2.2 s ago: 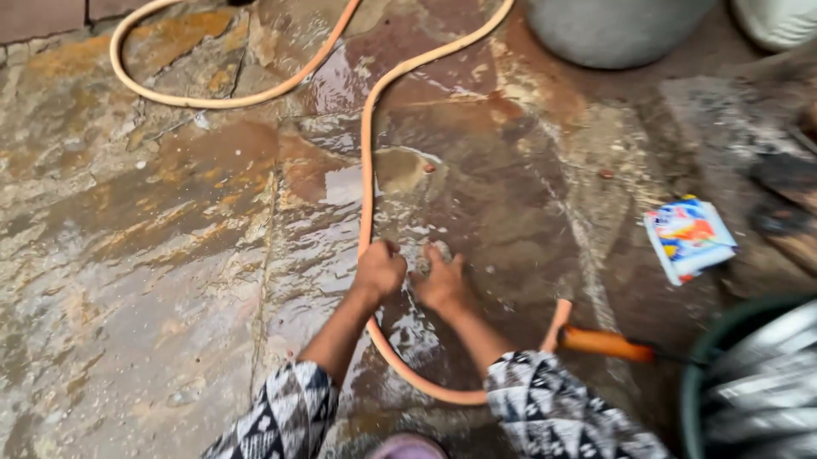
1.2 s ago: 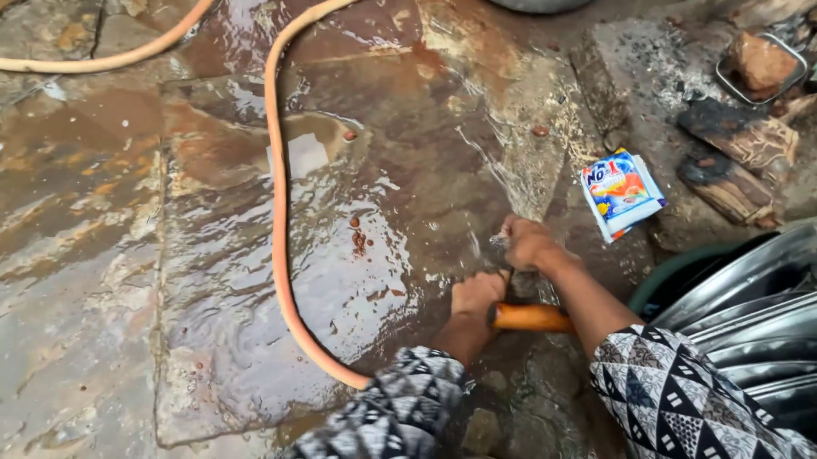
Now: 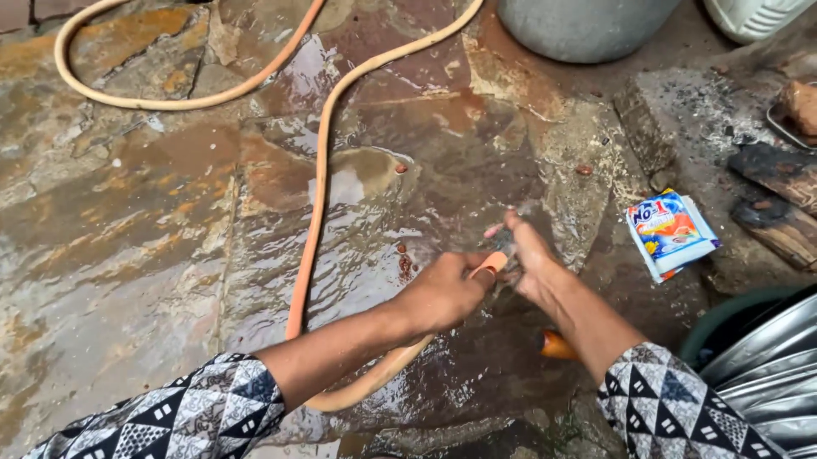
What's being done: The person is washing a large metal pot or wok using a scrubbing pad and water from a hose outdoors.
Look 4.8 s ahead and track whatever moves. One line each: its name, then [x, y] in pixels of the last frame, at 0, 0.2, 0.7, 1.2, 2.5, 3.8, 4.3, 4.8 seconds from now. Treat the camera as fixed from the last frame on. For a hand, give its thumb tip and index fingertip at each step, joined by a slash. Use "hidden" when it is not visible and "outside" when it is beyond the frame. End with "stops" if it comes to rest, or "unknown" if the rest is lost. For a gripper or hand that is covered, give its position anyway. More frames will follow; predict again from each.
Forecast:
orange garden hose: [322, 153] [327, 154] [338, 150] [341, 148] [345, 130] [277, 196] [212, 273] outside
grey scrubbing pad: [508, 251] [511, 264] [512, 244] [522, 237] [647, 226] hidden hidden hidden
left hand: [494, 271]/[500, 267] [493, 267]/[494, 260] [500, 271]/[505, 264] [509, 271]/[507, 257] [513, 244]/[516, 235] [295, 292]/[288, 277] [238, 359]/[223, 348] outside
right hand: [502, 220]/[492, 230] [497, 229]/[491, 224] [495, 222]/[490, 218] [509, 217]/[500, 227] [620, 189]/[618, 191] [404, 297]/[410, 305] [390, 339]/[406, 325] [348, 384]/[370, 369]

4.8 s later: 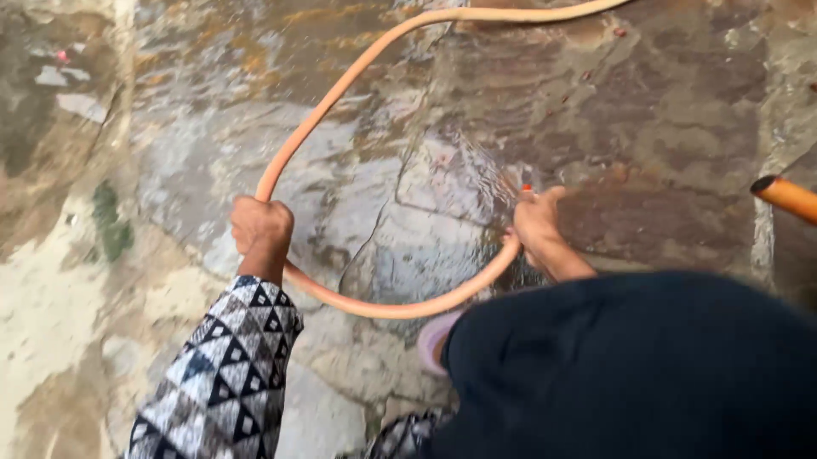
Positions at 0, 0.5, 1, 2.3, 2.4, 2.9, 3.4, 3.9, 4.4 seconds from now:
orange garden hose: [325, 105] [342, 82] [335, 82] [342, 87] [343, 86] [361, 48] [389, 25] [377, 15] outside
left hand: [274, 205]/[255, 205] [447, 268]/[442, 269] [477, 291]/[491, 284] [409, 277]/[400, 268] [430, 263]/[414, 261] [556, 266]/[554, 280] [632, 223]/[640, 236] [491, 139]/[481, 131] [387, 125]/[391, 89]
right hand: [525, 195]/[543, 194] [472, 263]/[459, 272] [490, 253]/[475, 268] [516, 277]/[518, 279] [515, 270]/[517, 273] [576, 263]/[573, 261] [645, 214]/[633, 210] [535, 165]/[539, 165] [422, 175]/[415, 165]

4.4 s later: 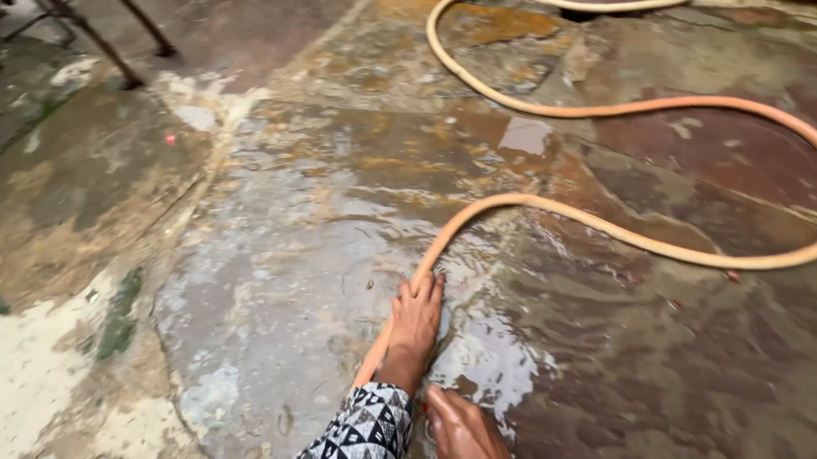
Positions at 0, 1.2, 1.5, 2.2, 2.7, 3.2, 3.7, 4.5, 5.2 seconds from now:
orange garden hose: [472, 210] [460, 278] [412, 296] [488, 212] [336, 175] [328, 167] [329, 159] [295, 159] [292, 154]
left hand: [421, 315]/[436, 279] [445, 290]/[455, 265] [348, 284]/[352, 283] [520, 308]/[523, 287] [379, 280]/[356, 262] [562, 305]/[570, 299] [430, 290]/[406, 259] [358, 276]/[351, 277] [535, 303]/[529, 298]
right hand: [438, 409]/[434, 392] [484, 378]/[488, 378] [543, 386]/[549, 378] [535, 362]/[539, 361] [602, 389]/[600, 388] [521, 364]/[522, 356] [436, 381]/[438, 366] [425, 369]/[430, 369] [590, 368]/[596, 370]

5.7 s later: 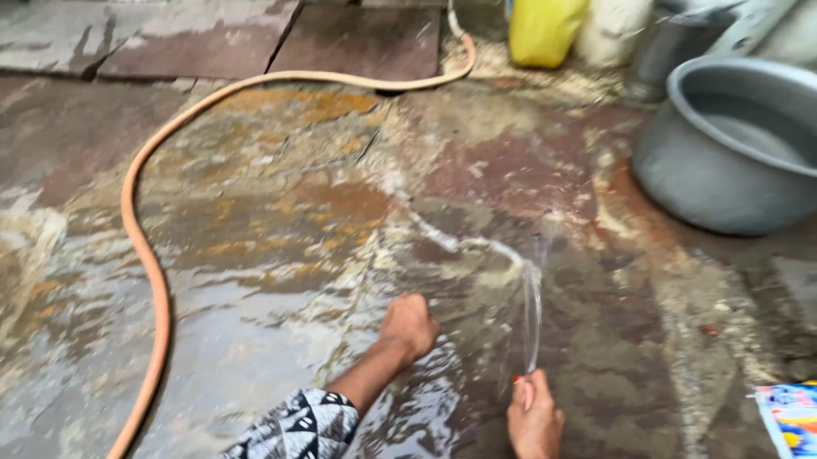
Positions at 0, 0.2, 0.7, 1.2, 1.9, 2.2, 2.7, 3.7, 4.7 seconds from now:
orange garden hose: [131, 223] [136, 214] [170, 182] [199, 160] [190, 174] [179, 191] [184, 207] [175, 210] [177, 205]
left hand: [431, 321]/[421, 317] [461, 307]/[447, 298] [515, 322]/[498, 308] [496, 315]/[481, 303] [489, 314]/[475, 304] [487, 317]/[474, 309] [473, 318]/[459, 304] stops
right hand: [520, 384]/[526, 383] [532, 391]/[539, 392] [556, 373]/[561, 375] [595, 367]/[600, 369] [577, 357]/[581, 360] [532, 360]/[531, 361] [455, 377]/[455, 379] [455, 375]/[453, 377] [507, 366]/[508, 366]

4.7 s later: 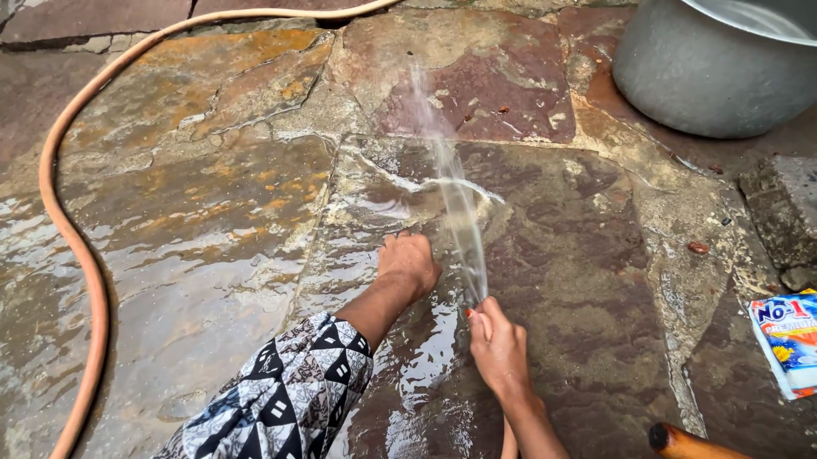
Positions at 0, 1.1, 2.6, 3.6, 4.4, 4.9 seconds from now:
orange garden hose: [47, 166] [50, 165] [53, 168] [66, 159] [75, 147] [75, 145]
left hand: [435, 267]/[419, 252] [431, 258]/[393, 231] [432, 265]/[401, 241] [430, 270]/[399, 239] [434, 270]/[408, 239] [437, 269]/[411, 238]
right hand: [473, 315]/[475, 314] [417, 335]/[429, 339] [455, 325]/[460, 325] [479, 326]/[480, 325] [511, 322]/[512, 325] [569, 338]/[574, 341]

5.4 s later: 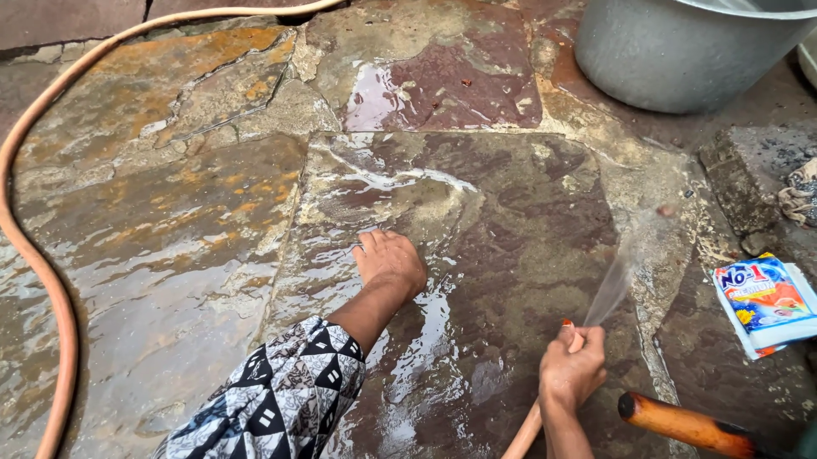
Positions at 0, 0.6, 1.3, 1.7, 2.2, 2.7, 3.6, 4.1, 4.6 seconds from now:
orange garden hose: [8, 156] [11, 161] [6, 170] [4, 173] outside outside outside outside outside
left hand: [410, 264]/[382, 233] [411, 264]/[386, 233] [411, 267]/[385, 237] [411, 265]/[387, 235] [410, 266]/[387, 235] [411, 264]/[387, 234] [409, 265]/[385, 234] [410, 268]/[384, 236] [410, 276]/[393, 256]
right hand: [568, 329]/[571, 336] [560, 317]/[566, 325] [545, 307]/[550, 315] [547, 306]/[553, 314] [511, 297]/[517, 302] [472, 291]/[479, 294] [511, 299]/[518, 305] [472, 295]/[469, 300] [464, 306]/[474, 291]

